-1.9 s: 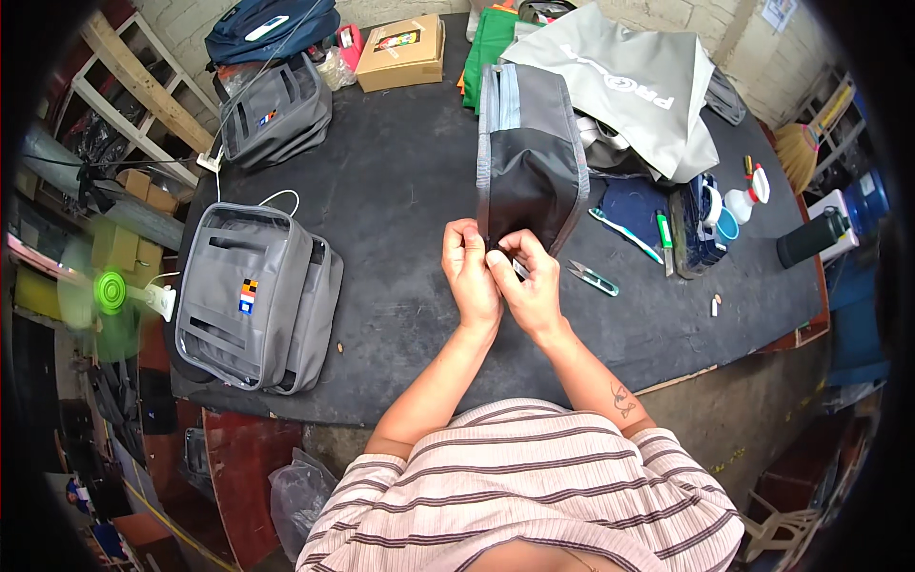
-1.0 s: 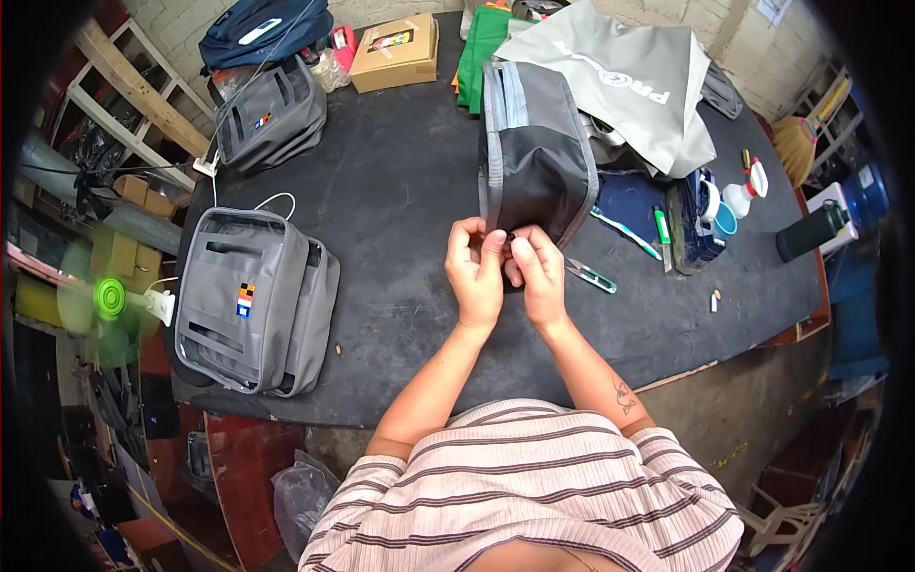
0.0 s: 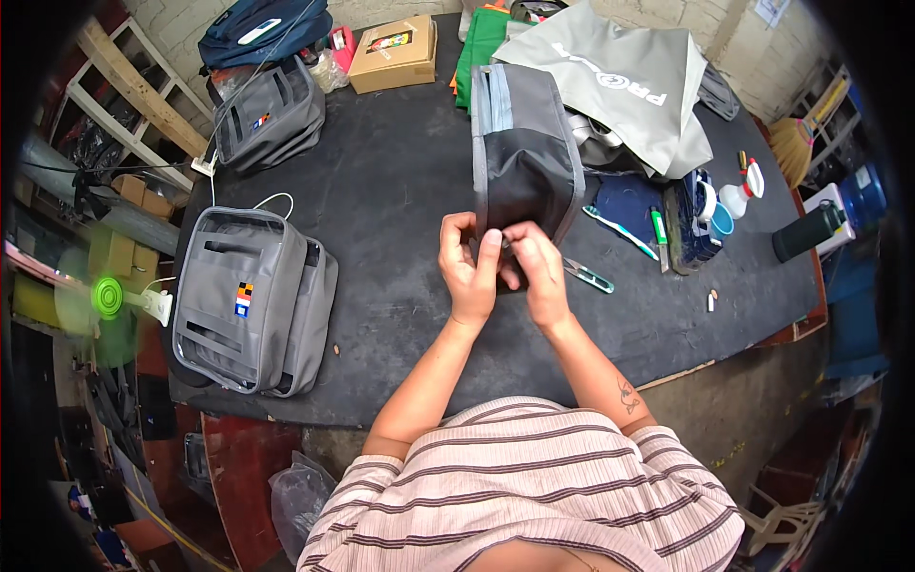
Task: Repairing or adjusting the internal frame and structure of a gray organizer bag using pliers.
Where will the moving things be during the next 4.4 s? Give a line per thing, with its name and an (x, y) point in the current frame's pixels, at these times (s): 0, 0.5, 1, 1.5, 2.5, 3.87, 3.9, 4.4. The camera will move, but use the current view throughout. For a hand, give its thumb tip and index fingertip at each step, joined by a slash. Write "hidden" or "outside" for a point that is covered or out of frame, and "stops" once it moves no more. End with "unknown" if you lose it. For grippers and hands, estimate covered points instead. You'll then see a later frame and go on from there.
gray organizer bag with black lining: (526, 163) (463, 191) (464, 199) stops
teal-handled thread snips: (589, 276) (589, 276) (589, 276) (579, 266) (525, 256) (515, 256) stops
black and white lighter: hidden (515, 232) (611, 264) (618, 265) stops
left hand: (481, 230)/(477, 221) (460, 259)/(471, 267) (465, 246)/(480, 239) (488, 250)/(492, 245) (478, 250)/(482, 240) (481, 250)/(485, 248) (481, 251)/(485, 248) (481, 261)/(487, 257)
right hand: (520, 240)/(502, 242) (533, 239)/(510, 213) (593, 275)/(608, 252) (583, 285)/(590, 271) (528, 269)/(532, 253) (519, 265)/(524, 254) (520, 266)/(525, 254) (516, 269)/(522, 265)

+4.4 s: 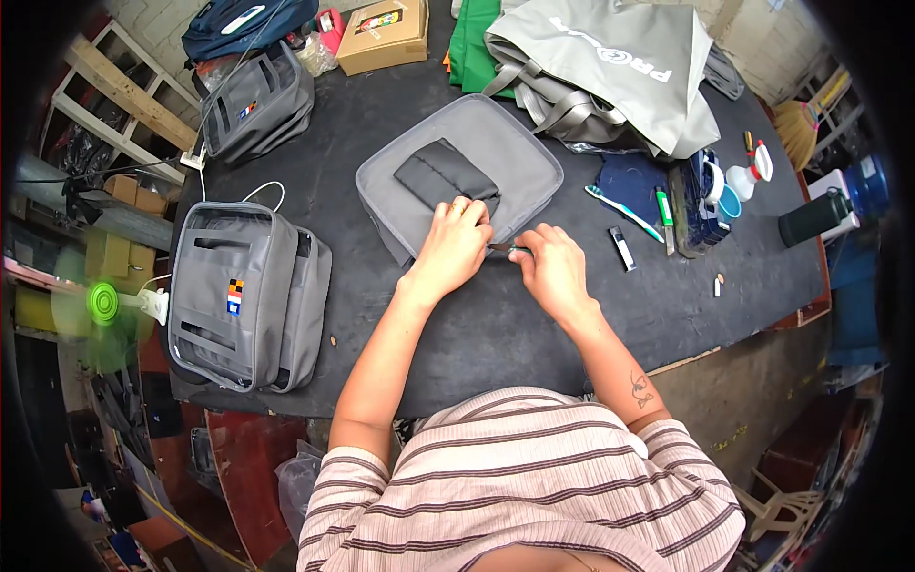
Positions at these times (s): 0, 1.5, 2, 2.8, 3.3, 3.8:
gray organizer bag with black lining: (457, 183) (458, 182) (458, 183) (542, 197) stops
teal-handled thread snips: (510, 249) (553, 219) (570, 203) (626, 151) (611, 142) (559, 182)
left hand: (479, 244)/(485, 240) (509, 196)/(506, 196) (502, 241)/(491, 226) (479, 151)/(489, 148) (496, 171)/(491, 170) (492, 162)/(495, 177)
right hand: (515, 253)/(522, 248) (553, 224)/(558, 216) (561, 211)/(578, 197) (580, 183)/(602, 135) (568, 186)/(597, 133) (547, 196)/(550, 169)

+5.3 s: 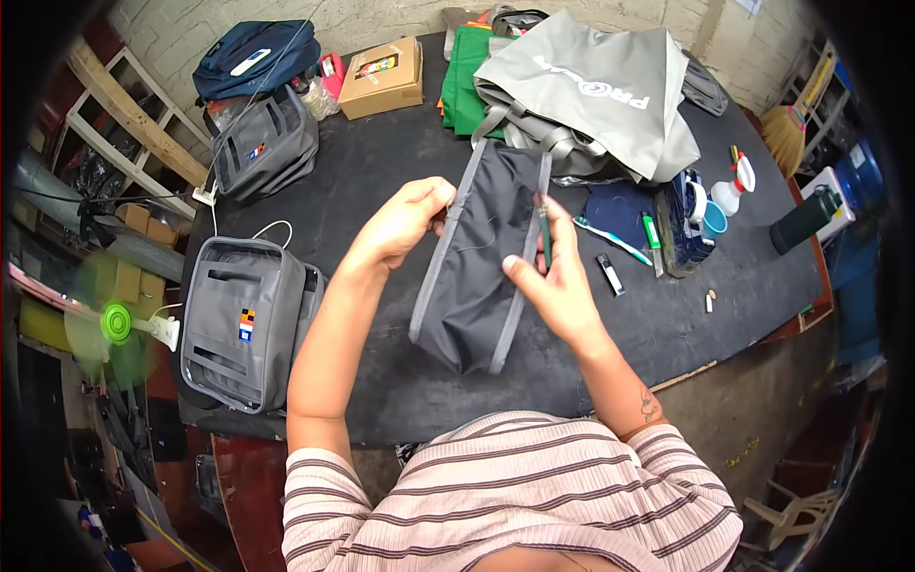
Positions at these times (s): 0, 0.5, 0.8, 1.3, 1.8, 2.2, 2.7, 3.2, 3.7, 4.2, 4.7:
gray organizer bag with black lining: (482, 257) (473, 265) (474, 262) (472, 262) (474, 267) (477, 267) (478, 265) (474, 266) (486, 261) (488, 169) (482, 158)
teal-handled thread snips: (545, 232) (495, 151) (490, 185) (484, 187) (487, 200) (484, 206) (485, 212) (485, 213) (547, 202) (543, 152) (512, 214)
left hand: (457, 187)/(458, 208) (473, 196)/(459, 179) (447, 177)/(446, 188) (433, 178)/(438, 181) (440, 198)/(436, 201) (442, 193)/(440, 202) (442, 192)/(442, 201) (431, 190)/(435, 191) (396, 194)/(391, 186) (463, 202)/(457, 140) (474, 198)/(471, 140)
right hand: (512, 260)/(538, 197) (502, 174)/(507, 147) (503, 197)/(502, 177) (500, 196)/(496, 181) (506, 213)/(499, 195) (505, 218)/(495, 195) (505, 221)/(495, 202) (505, 221)/(497, 202) (517, 219)/(553, 178) (520, 157)/(533, 118) (513, 227)/(515, 194)

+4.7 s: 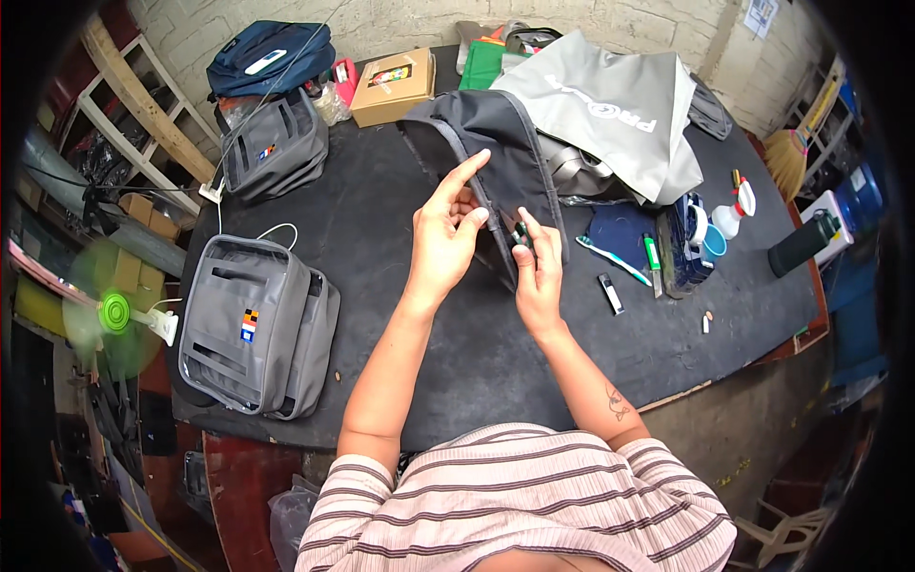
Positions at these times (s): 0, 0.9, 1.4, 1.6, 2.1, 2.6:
teal-handled thread snips: (519, 230) (507, 214) (518, 213) (521, 227) (514, 228) (524, 237)
left hand: (483, 213)/(484, 156) (483, 213)/(482, 153) (484, 210)/(473, 151) (482, 207)/(464, 146) (493, 213)/(469, 149) (491, 211)/(472, 151)
right hand: (519, 243)/(523, 211) (515, 230)/(513, 205) (524, 223)/(522, 207) (526, 237)/(527, 217) (519, 241)/(519, 216) (520, 247)/(516, 227)

